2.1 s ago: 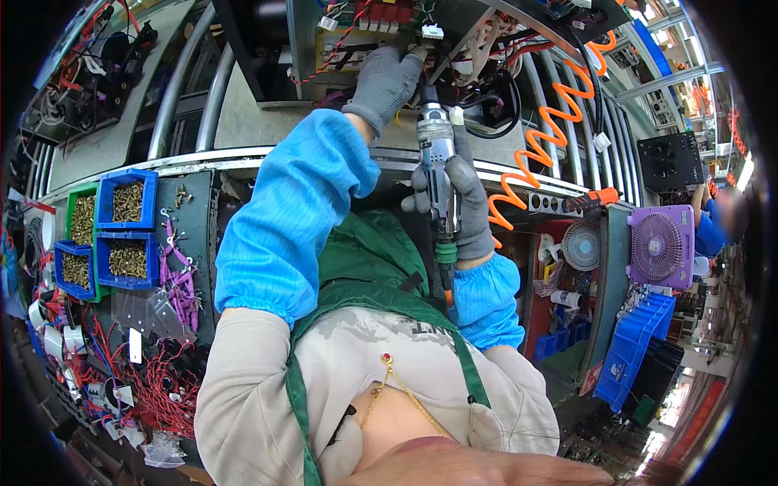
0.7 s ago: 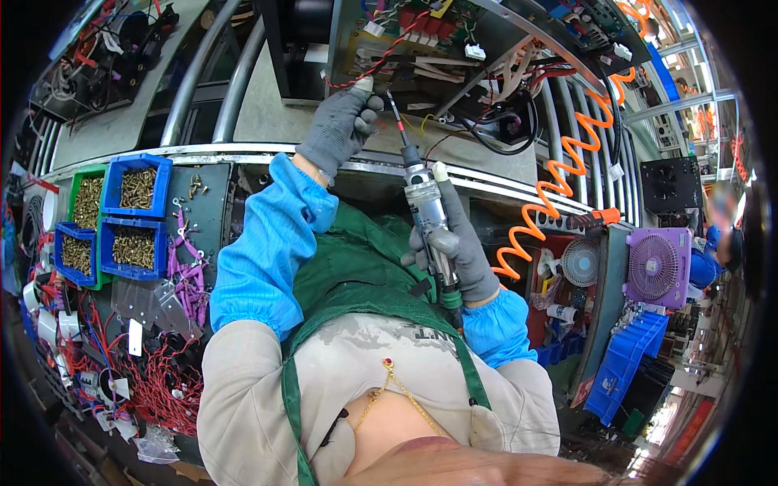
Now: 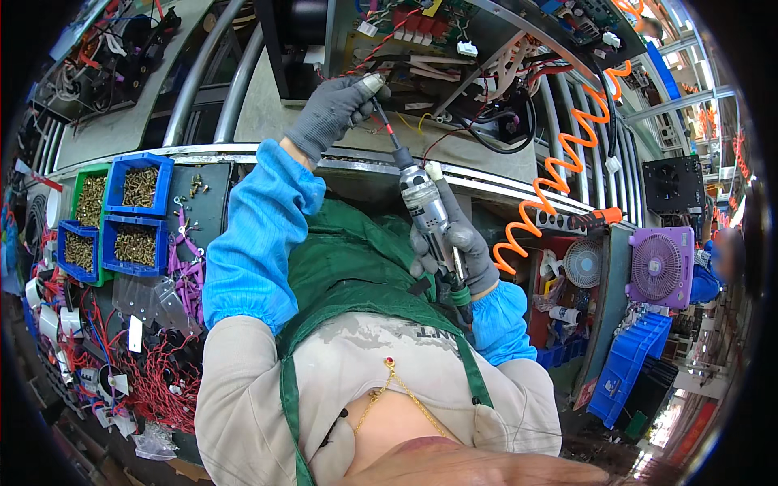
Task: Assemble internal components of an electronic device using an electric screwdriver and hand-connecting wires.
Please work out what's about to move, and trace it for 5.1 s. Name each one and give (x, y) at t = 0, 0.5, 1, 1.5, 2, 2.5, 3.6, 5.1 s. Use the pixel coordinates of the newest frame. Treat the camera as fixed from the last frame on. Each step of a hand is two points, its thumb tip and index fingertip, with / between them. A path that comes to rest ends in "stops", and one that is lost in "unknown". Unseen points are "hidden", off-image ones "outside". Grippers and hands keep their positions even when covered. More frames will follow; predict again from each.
silver pneumatic screwdriver: (428, 216) (441, 197) (439, 202) (413, 176) (390, 161) (390, 156) (357, 149) (417, 197)
left hand: (378, 78)/(385, 96) (391, 72)/(381, 67) (371, 61)/(366, 45) (374, 64)/(371, 55) (368, 60)/(370, 47) (360, 69)/(365, 60) (363, 62)/(365, 52) (368, 89)/(365, 82)
right hand: (453, 236)/(430, 174) (465, 226)/(452, 158) (461, 241)/(450, 160) (436, 193)/(425, 141) (406, 164)/(409, 117) (418, 159)/(406, 113) (368, 131)/(383, 99) (437, 214)/(425, 155)

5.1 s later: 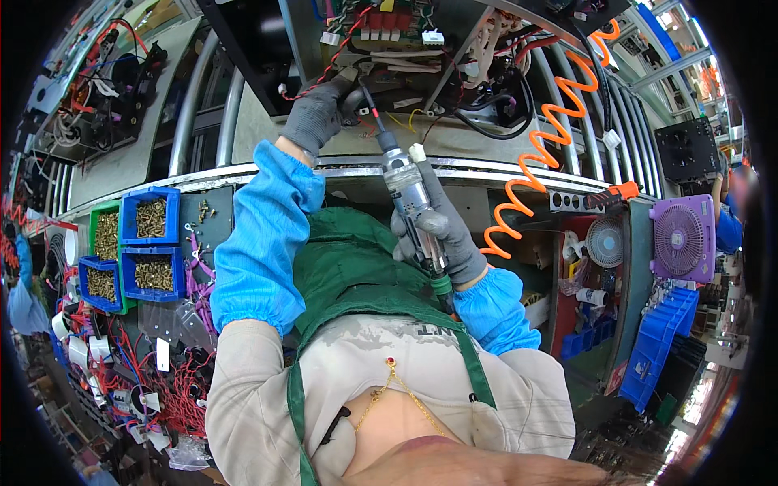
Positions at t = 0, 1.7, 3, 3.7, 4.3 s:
silver pneumatic screwdriver: (410, 200) (412, 194) (425, 190) (421, 188) (383, 188)
left hand: (354, 94)/(349, 87) (322, 4)/outside (313, 36)/(294, 29) (312, 42)/(301, 25) (309, 80)/(321, 76)
right hand: (428, 217)/(417, 154) (433, 216)/(419, 153) (445, 214)/(428, 151) (440, 205)/(420, 153) (393, 217)/(389, 149)

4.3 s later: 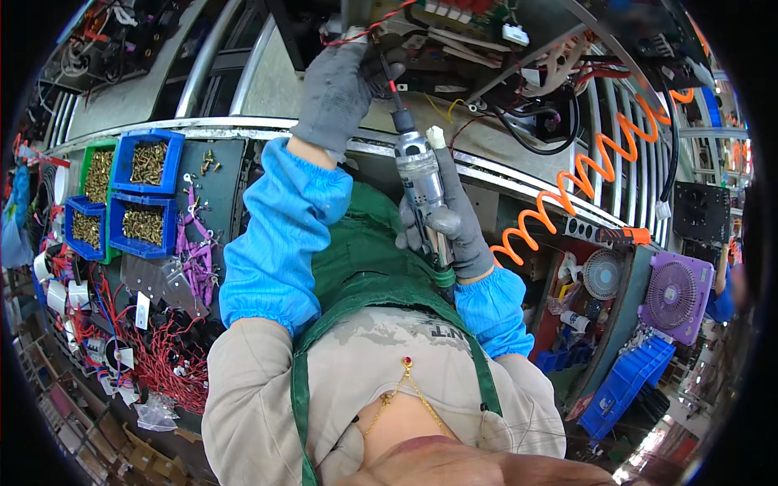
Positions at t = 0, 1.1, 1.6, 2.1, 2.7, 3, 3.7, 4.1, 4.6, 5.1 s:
silver pneumatic screwdriver: (421, 182) (438, 149) (428, 159) (428, 151) (433, 148) (431, 146) (441, 152) (404, 146) (424, 154) (406, 146)
left hand: (365, 40)/(379, 39) (446, 69)/(456, 58) (441, 54)/(447, 72) (441, 58)/(454, 62) (446, 50)/(455, 73) (428, 25)/(426, 37) (402, 16)/outside (418, 68)/(432, 74) (425, 78)/(433, 74) (427, 23)/(418, 37)
right hand: (429, 220)/(433, 139) (469, 163)/(440, 110) (474, 136)/(411, 130) (412, 205)/(395, 190) (432, 153)/(390, 144) (456, 159)/(415, 146) (468, 175)/(428, 157) (420, 147)/(379, 148) (394, 162)/(388, 162) (430, 146)/(421, 107)

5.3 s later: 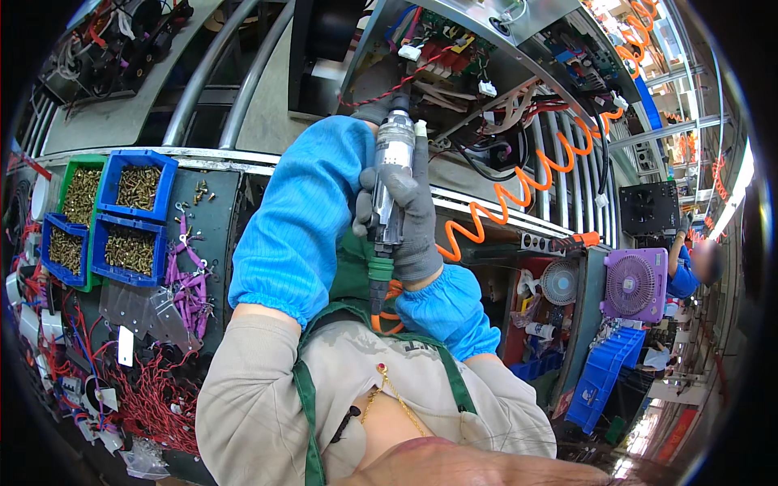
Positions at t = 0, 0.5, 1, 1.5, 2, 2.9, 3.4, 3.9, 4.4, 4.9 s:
silver pneumatic screwdriver: (391, 176) (393, 173) (420, 215) (454, 192) (462, 191) (420, 241) (419, 240) (419, 247) (439, 214) (439, 205)
left hand: (403, 75)/(395, 87) (398, 84)/(393, 94) (365, 113)/(373, 101) (369, 129)/(376, 138) (366, 141)/(373, 144) (359, 113)/(374, 123) (367, 113)/(377, 119) (368, 118)/(379, 127) (368, 66)/(378, 46) (380, 69)/(382, 54)
right hand: (397, 174)/(414, 133) (400, 171)/(422, 134) (422, 253)/(438, 177) (454, 197)/(471, 157) (492, 191)/(454, 164) (423, 268)/(423, 201) (450, 267)/(416, 207) (434, 276)/(415, 210) (457, 238)/(441, 177) (458, 227)/(442, 170)

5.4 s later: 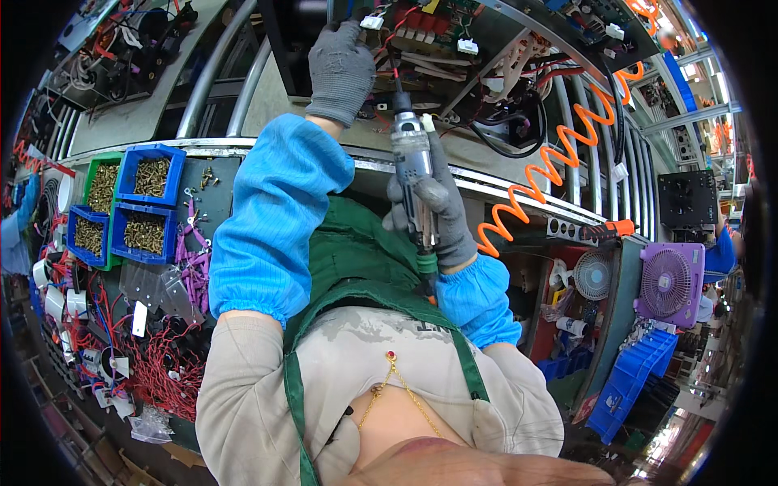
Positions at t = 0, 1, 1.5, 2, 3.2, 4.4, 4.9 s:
silver pneumatic screwdriver: (415, 170) (386, 144) (411, 147) (410, 144) (400, 147) (407, 154) (398, 203)
left hand: (358, 43)/(363, 27) (377, 58)/(363, 61) (385, 57)/(383, 28) (405, 69)/(397, 26) (412, 73)/(398, 27) (232, 104)/(234, 90) (72, 211)/(65, 204)
right hand: (420, 185)/(423, 128) (406, 139)/(385, 114) (453, 150)/(404, 135) (444, 149)/(407, 128) (426, 146)/(395, 129) (448, 142)/(402, 129) (404, 217)/(407, 164)

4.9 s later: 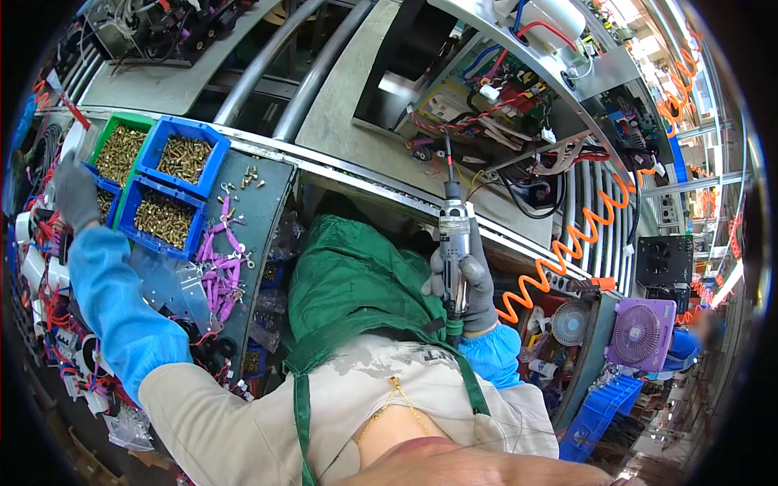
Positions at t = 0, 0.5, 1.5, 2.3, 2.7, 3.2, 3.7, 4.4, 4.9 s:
silver pneumatic screwdriver: (455, 249) (468, 267) (473, 267) (458, 252) (461, 254) (475, 244) (480, 220) (459, 197) (477, 202)
left hand: (76, 168)/(70, 157) (122, 155)/(123, 156) (88, 102)/(92, 98) (417, 107)/(426, 120) (437, 113)/(435, 125) (495, 84)/(493, 98) (499, 74)/(505, 72) (501, 72)/(505, 69) (492, 67)/(489, 64)
right hand: (468, 264)/(461, 214) (481, 275)/(476, 239) (486, 278)/(481, 241) (470, 288)/(464, 213) (479, 288)/(460, 221) (492, 267)/(482, 207) (495, 240)/(485, 184) (454, 202)/(485, 161) (520, 208)/(483, 171)

